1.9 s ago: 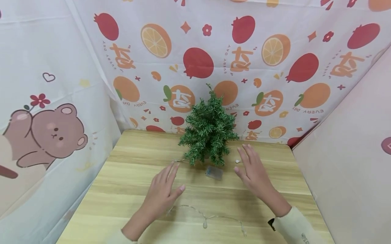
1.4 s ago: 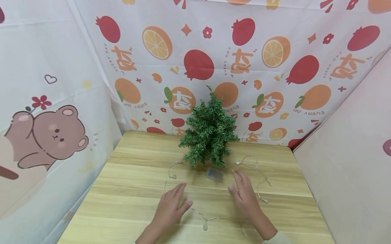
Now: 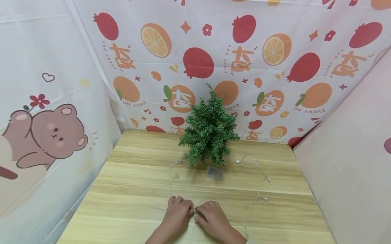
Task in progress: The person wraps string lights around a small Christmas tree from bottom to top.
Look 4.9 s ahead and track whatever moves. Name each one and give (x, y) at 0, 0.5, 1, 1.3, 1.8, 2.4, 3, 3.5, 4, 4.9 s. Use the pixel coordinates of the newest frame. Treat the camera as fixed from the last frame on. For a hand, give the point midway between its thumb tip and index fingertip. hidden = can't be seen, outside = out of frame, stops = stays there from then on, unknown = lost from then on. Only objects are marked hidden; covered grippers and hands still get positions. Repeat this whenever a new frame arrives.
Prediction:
string lights with star and ball bulbs: (195, 211) (202, 212) (205, 206) (210, 200) (215, 192) (218, 185) (215, 174) (214, 167) (225, 163) (246, 161)
left hand: (182, 214) (190, 216) (186, 211) (180, 207) (175, 201) (170, 184) (163, 164) (164, 152) (171, 147) (185, 150)
right hand: (185, 215) (193, 215) (207, 205) (214, 197) (221, 189) (226, 184) (226, 180) (230, 177) (242, 171) (261, 161)

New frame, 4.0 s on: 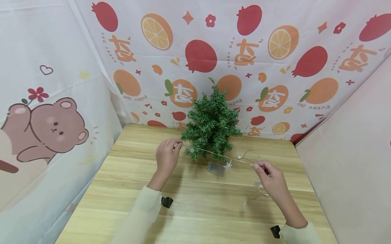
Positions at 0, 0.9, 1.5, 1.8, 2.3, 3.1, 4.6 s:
string lights with star and ball bulbs: (229, 161) (250, 158) (252, 161) (249, 160) (255, 160) (260, 166) (274, 156)
left hand: (172, 143) (186, 146) (186, 148) (200, 153) (240, 152) (248, 150) (247, 135)
right hand: (244, 168) (264, 158) (261, 154) (257, 152) (249, 150) (250, 153) (296, 177)

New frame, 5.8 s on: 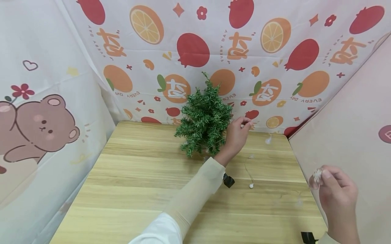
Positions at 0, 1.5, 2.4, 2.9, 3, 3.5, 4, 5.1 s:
string lights with star and ball bulbs: (269, 142) (261, 154) (259, 153) (253, 148) (253, 147) (255, 145) (269, 132) (254, 129)
left hand: (243, 122) (266, 114) (269, 126) (266, 123) (266, 122) (268, 114) (260, 100) (249, 76)
right hand: (313, 174) (274, 129) (269, 127) (267, 131) (266, 133) (265, 138) (257, 149) (239, 161)

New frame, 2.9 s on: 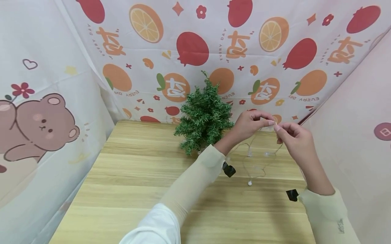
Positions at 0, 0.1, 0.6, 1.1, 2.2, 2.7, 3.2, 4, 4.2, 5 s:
string lights with star and ball bulbs: (252, 146) (252, 145) (254, 143) (268, 130) (253, 127) (255, 124) (250, 123) (237, 112) (231, 107) (211, 107)
left hand: (265, 122) (264, 120) (266, 113) (258, 99) (248, 75) (244, 69) (240, 61) (223, 46) (217, 44) (202, 44)
right hand: (266, 129) (265, 131) (264, 136) (256, 147) (238, 159) (240, 162) (238, 170) (230, 169) (226, 164) (198, 147)

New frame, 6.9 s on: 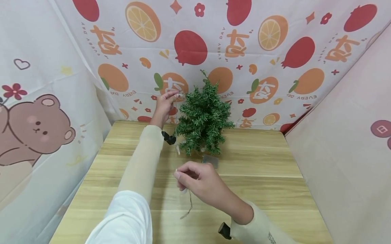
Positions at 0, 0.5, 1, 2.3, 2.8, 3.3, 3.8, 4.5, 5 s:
string lights with star and ball bulbs: (178, 139) (180, 141) (184, 145) (213, 158) (224, 147) (240, 135) (249, 128) (254, 119) (253, 120)
left hand: (168, 93) (167, 101) (165, 109) (206, 154) (215, 144) (236, 130) (242, 119) (249, 103) (244, 108)
right hand: (164, 178) (173, 181) (191, 179) (218, 166) (225, 165) (236, 158) (240, 158) (238, 160) (255, 149)

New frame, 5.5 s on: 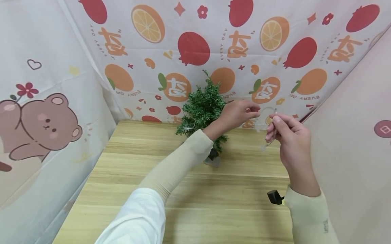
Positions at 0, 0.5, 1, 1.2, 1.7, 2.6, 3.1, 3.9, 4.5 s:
string lights with star and ball bulbs: (257, 117) (260, 118) (255, 110) (253, 104) (237, 91) (224, 87) (218, 88) (215, 91) (202, 91)
left hand: (250, 113) (258, 113) (253, 97) (250, 86) (238, 68) (212, 54) (209, 54) (205, 57) (192, 60)
right hand: (263, 118) (259, 117) (250, 114) (248, 112) (239, 97) (224, 86) (216, 81) (213, 77) (192, 80)

